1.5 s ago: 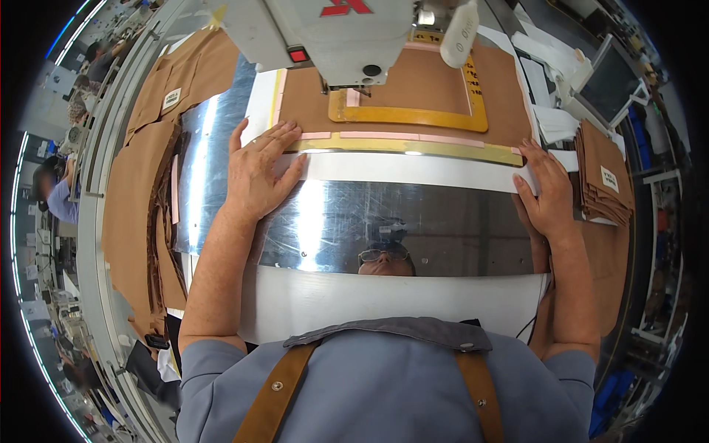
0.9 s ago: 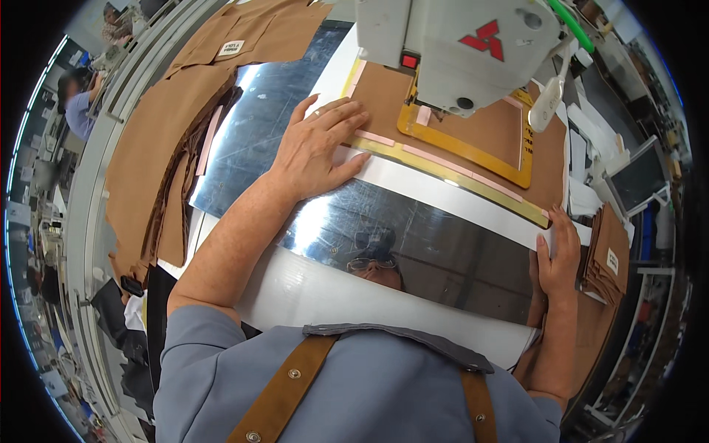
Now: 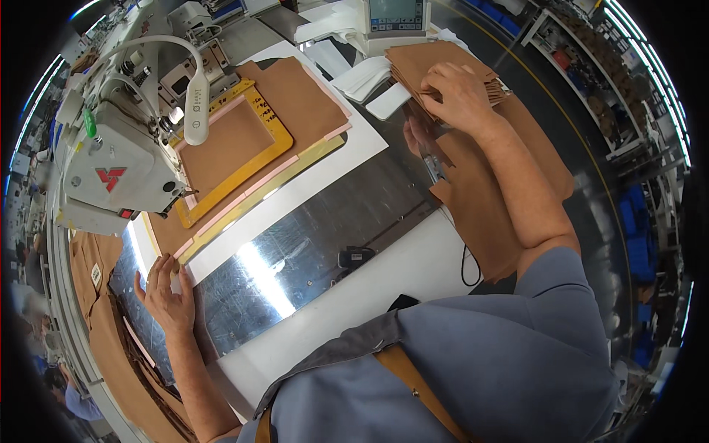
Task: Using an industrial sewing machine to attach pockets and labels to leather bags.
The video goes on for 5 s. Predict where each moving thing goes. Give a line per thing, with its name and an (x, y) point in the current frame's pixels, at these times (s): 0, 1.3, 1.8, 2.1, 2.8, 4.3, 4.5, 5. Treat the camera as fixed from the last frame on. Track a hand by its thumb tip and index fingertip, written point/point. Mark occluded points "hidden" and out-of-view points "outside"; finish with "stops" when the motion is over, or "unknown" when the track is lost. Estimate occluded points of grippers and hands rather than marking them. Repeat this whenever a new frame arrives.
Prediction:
small brown pocket with white label: (441, 69) (283, 208) (238, 161) (230, 148) (229, 148) (222, 153) stops
left hand: (178, 270)/(170, 260) (274, 275)/(272, 266) (225, 220)/(225, 202) (207, 214)/(206, 195) (214, 213)/(200, 200) (209, 218)/(198, 203) (211, 216)/(199, 201) (229, 213)/(209, 194)
right hand: (427, 95)/(428, 88) (275, 188)/(275, 164) (223, 131)/(234, 127) (204, 135)/(212, 128) (203, 136)/(205, 131) (186, 161)/(186, 151) (194, 173)/(191, 158) (199, 175)/(190, 154)

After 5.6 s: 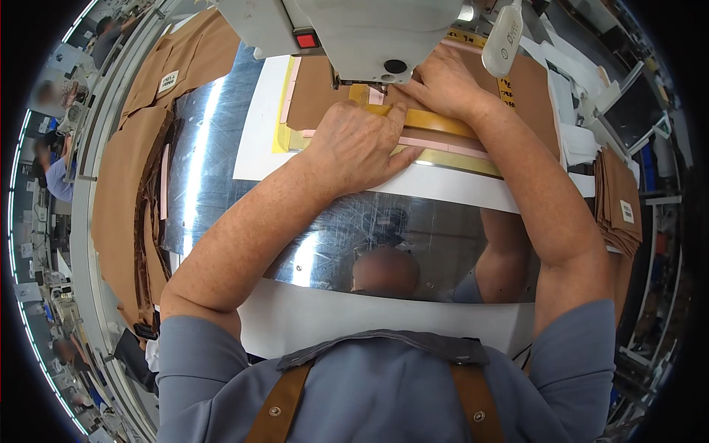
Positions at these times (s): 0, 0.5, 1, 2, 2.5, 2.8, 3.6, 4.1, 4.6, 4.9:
small brown pocket with white label: (438, 84) (439, 84) (437, 77) (442, 106) (441, 133) (441, 147) (440, 155) stops
large brown bag panel: (427, 91) (427, 91) (425, 84) (431, 110) (430, 138) (431, 151) (435, 160) (437, 161) (433, 162) (431, 162)
left hand: (415, 150)/(389, 104) (415, 148)/(386, 104) (415, 140)/(392, 94) (397, 193)/(396, 132) (386, 237)/(390, 175) (384, 256)/(386, 197) (391, 179)/(382, 117) (393, 183)/(386, 111) (405, 189)/(412, 126) (399, 182)/(401, 119)
right hand: (393, 81)/(399, 50) (392, 82)/(399, 51) (389, 88)/(397, 47) (398, 99)/(403, 66) (400, 130)/(397, 92) (400, 151)/(398, 109) (394, 162)/(396, 114) (473, 164)/(489, 128) (439, 167)/(453, 123) (422, 159)/(436, 112)

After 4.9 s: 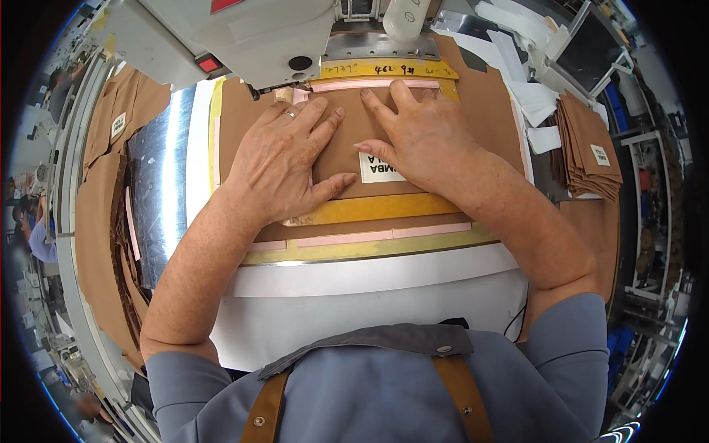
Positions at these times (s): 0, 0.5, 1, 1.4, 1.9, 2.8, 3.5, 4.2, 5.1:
small brown pocket with white label: (379, 142) (379, 141) (369, 141) (351, 141) (334, 142) (273, 149) (262, 154) stops
large brown bag panel: (371, 148) (370, 149) (360, 149) (346, 148) (334, 147) (280, 155) (270, 159) stops
left hand: (343, 175)/(333, 112) (340, 173)/(346, 117) (331, 170)/(333, 119) (314, 169)/(314, 119) (309, 168)/(300, 112) (292, 171)/(264, 101) (298, 151)/(306, 108) (301, 150)/(316, 101) (305, 156)/(312, 107)
right hand: (364, 147)/(370, 96) (362, 147)/(372, 94) (355, 147)/(362, 96) (337, 146)/(348, 95) (339, 151)/(355, 99) (324, 151)/(337, 109) (323, 150)/(330, 115) (333, 206)/(330, 183) (342, 210)/(329, 193)

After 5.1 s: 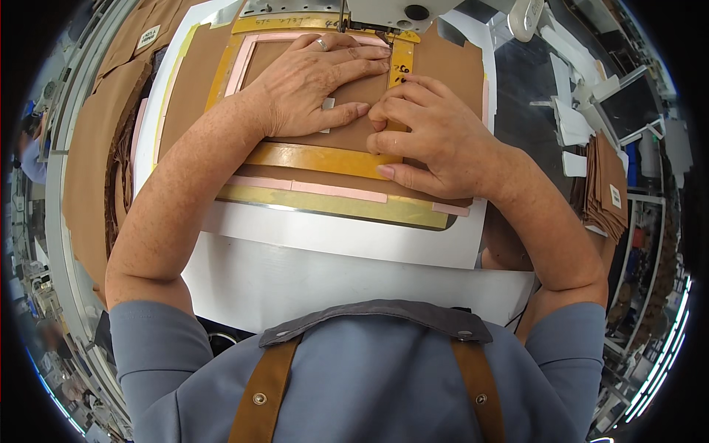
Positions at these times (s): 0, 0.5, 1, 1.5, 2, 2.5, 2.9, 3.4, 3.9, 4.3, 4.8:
small brown pocket with white label: (314, 94) (311, 95) (312, 86) (314, 63) (319, 40) (323, 25) (328, 22) (325, 29) (393, 32) (422, 36) (425, 31)
large brown bag panel: (321, 102) (320, 101) (322, 91) (327, 67) (334, 44) (339, 29) (344, 26) (351, 34) (416, 41) (444, 46) (451, 49)
left hand: (358, 108)/(376, 63) (357, 111)/(380, 64) (356, 107)/(380, 65) (365, 91)/(372, 75) (363, 86)/(379, 60) (348, 67)/(362, 51) (341, 73)/(349, 56) (237, 79)/(227, 50) (288, 86)/(294, 53) (325, 77)/(323, 49) (312, 66)/(311, 61)
right hand: (387, 172)/(379, 151) (389, 174)/(379, 150) (386, 170)/(381, 144) (385, 144)/(384, 111) (391, 118)/(392, 80) (401, 87)/(406, 57) (401, 88)/(405, 53) (451, 66)/(469, 42) (498, 94)/(523, 81) (523, 99)/(530, 97) (522, 85)/(533, 82)

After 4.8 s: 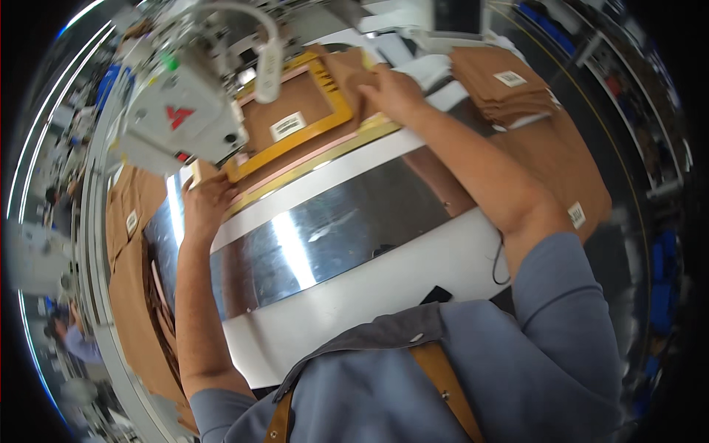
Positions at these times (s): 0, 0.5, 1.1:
small brown pocket with white label: (284, 111) (365, 135) (569, 199)
large brown bag panel: (290, 117) (400, 134) (563, 205)
left hand: (230, 193)/(229, 189) (324, 245)/(327, 238) (450, 272)/(459, 250)
right hand: (360, 86)/(370, 73) (471, 75)/(465, 52) (604, 140)/(612, 132)

